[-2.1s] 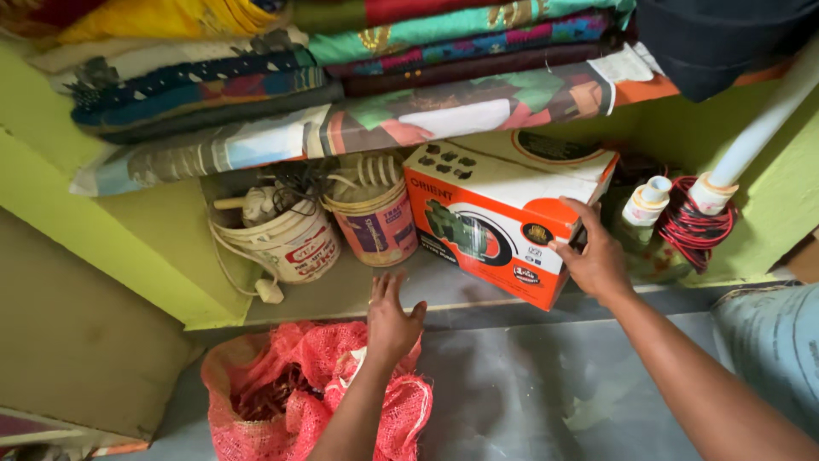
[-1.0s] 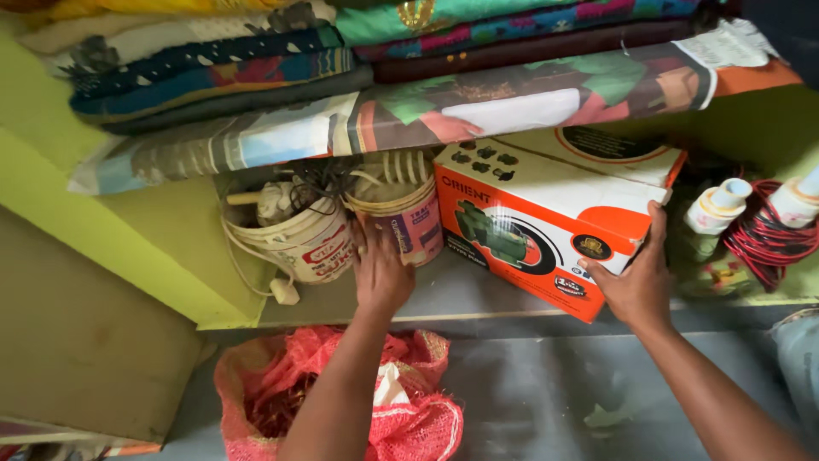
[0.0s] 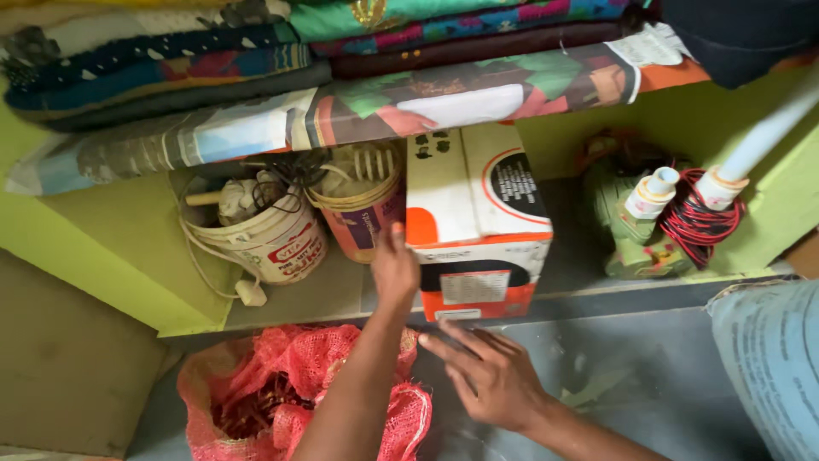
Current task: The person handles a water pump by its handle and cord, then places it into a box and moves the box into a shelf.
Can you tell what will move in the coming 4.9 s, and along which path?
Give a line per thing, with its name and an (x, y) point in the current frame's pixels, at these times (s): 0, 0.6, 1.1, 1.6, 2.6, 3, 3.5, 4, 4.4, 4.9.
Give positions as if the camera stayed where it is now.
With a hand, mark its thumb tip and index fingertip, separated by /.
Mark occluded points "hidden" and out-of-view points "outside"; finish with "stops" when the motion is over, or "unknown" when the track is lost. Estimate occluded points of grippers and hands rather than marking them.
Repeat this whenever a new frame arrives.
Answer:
white and orange cardboard pump box: (476, 224) (455, 235) (401, 342) (415, 349) outside outside (219, 372) stops
left hand: (418, 237)/(412, 216) (412, 256)/(382, 240) (299, 327)/(288, 324) (285, 344)/(298, 335) (300, 352)/(259, 322) (332, 382)/(319, 350) (304, 370)/(293, 362) (344, 309)/(354, 266) (411, 189)/(421, 122) (410, 117)/(419, 82)
right hand: (460, 351)/(452, 305) (500, 280)/(526, 225) (479, 312)/(494, 261) (519, 294)/(505, 269) outside/(328, 426) (415, 413)/(398, 355) (496, 356)/(495, 305) (505, 277)/(500, 223) (560, 137)/(559, 71) (570, 103)/(552, 57)

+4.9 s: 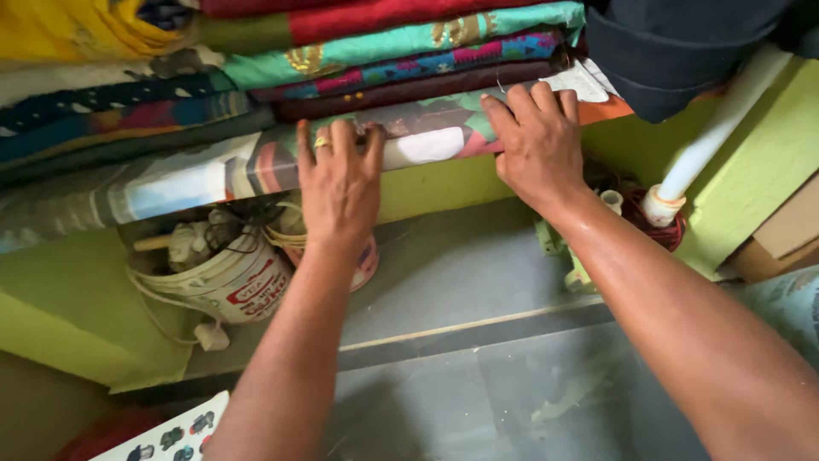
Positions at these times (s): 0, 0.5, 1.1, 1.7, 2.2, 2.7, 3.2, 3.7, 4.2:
left hand: (357, 159)/(363, 125) (362, 164)/(364, 122) (371, 181)/(376, 138) (474, 273)/(429, 194) outside unknown
right hand: (510, 139)/(487, 98) (508, 140)/(483, 97) (510, 139)/(490, 95) (607, 153)/(554, 72) outside unknown

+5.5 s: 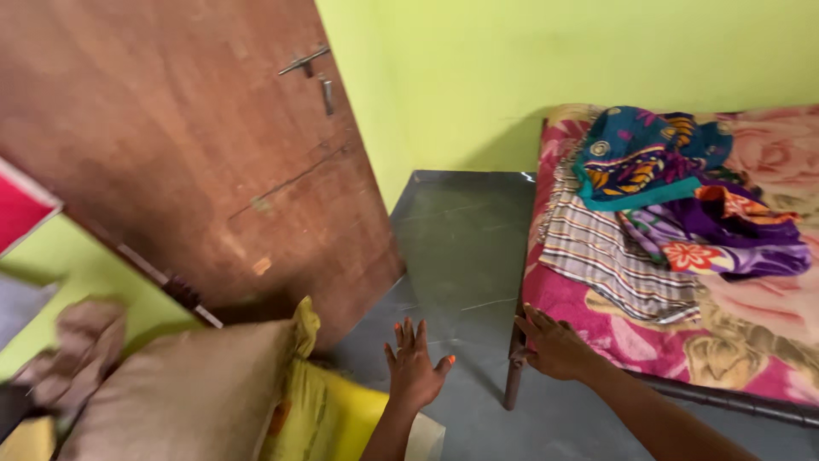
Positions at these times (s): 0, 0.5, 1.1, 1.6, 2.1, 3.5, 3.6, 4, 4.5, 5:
brown wooden door: (205, 166) (205, 166) (205, 166) (205, 166) (205, 166) (219, 102) (219, 103) (225, 103) (278, 130) outside
left hand: (449, 360)/(417, 323) (464, 250)/(443, 221) (434, 175)/(417, 155) (417, 146)/(405, 129) (424, 114)/(410, 102) (335, 128)/(319, 125) (331, 131)/(320, 132) (344, 138)/(332, 142) (358, 150)/(342, 156) (326, 163)/(309, 171)
right hand: (524, 358)/(520, 317) (534, 263)/(531, 232) (491, 201)/(493, 179) (462, 167)/(465, 150) (470, 130)/(468, 117) (361, 116)/(342, 111) (358, 116)/(338, 113) (354, 126)/(334, 125) (350, 135)/(330, 137) (325, 154)/(302, 155)

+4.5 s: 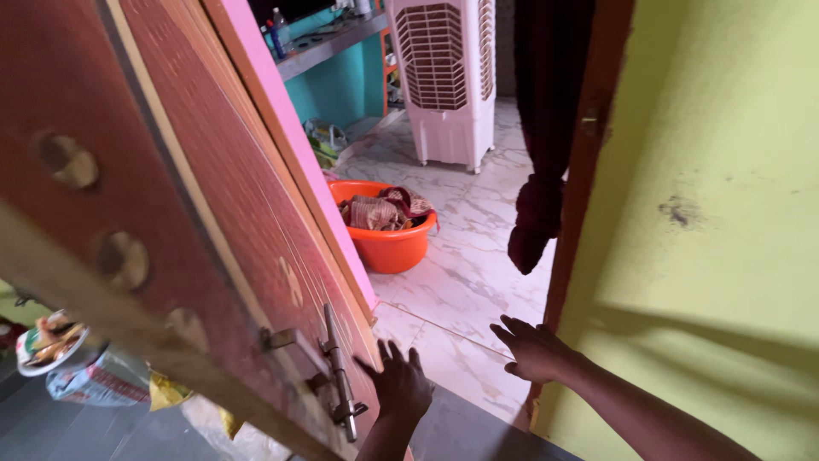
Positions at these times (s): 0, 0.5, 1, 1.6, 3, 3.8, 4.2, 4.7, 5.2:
brown wooden door: (179, 243) (169, 205) stops
left hand: (423, 387)/(405, 354) (424, 326)/(404, 300) (408, 257)/(396, 231) (403, 187)/(389, 165) (489, 142)/(499, 124) (557, 130)/(573, 114) (600, 126)/(621, 112) (658, 131)/(684, 119) (712, 142)/(724, 137)
right hand: (508, 370)/(494, 325) (473, 321)/(463, 282) (435, 256)/(432, 228) (426, 189)/(423, 166) (514, 157)/(532, 140) (588, 155)/(614, 144) (627, 153)/(659, 146) (690, 164)/(727, 160) (726, 163)/(767, 156)

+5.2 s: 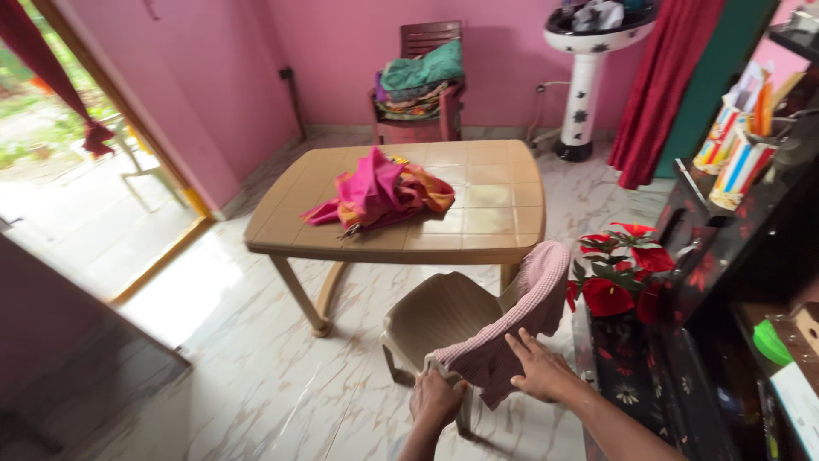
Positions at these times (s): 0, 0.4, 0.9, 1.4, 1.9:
pink checked cloth: (512, 327) (516, 327) (508, 299) (582, 383) outside
left hand: (466, 387)/(440, 364) (469, 360)/(459, 367) (504, 302)/(491, 309) (738, 450)/(725, 419) outside
right hand: (515, 383)/(511, 333) (509, 375)/(516, 329) (552, 394)/(579, 351) outside outside

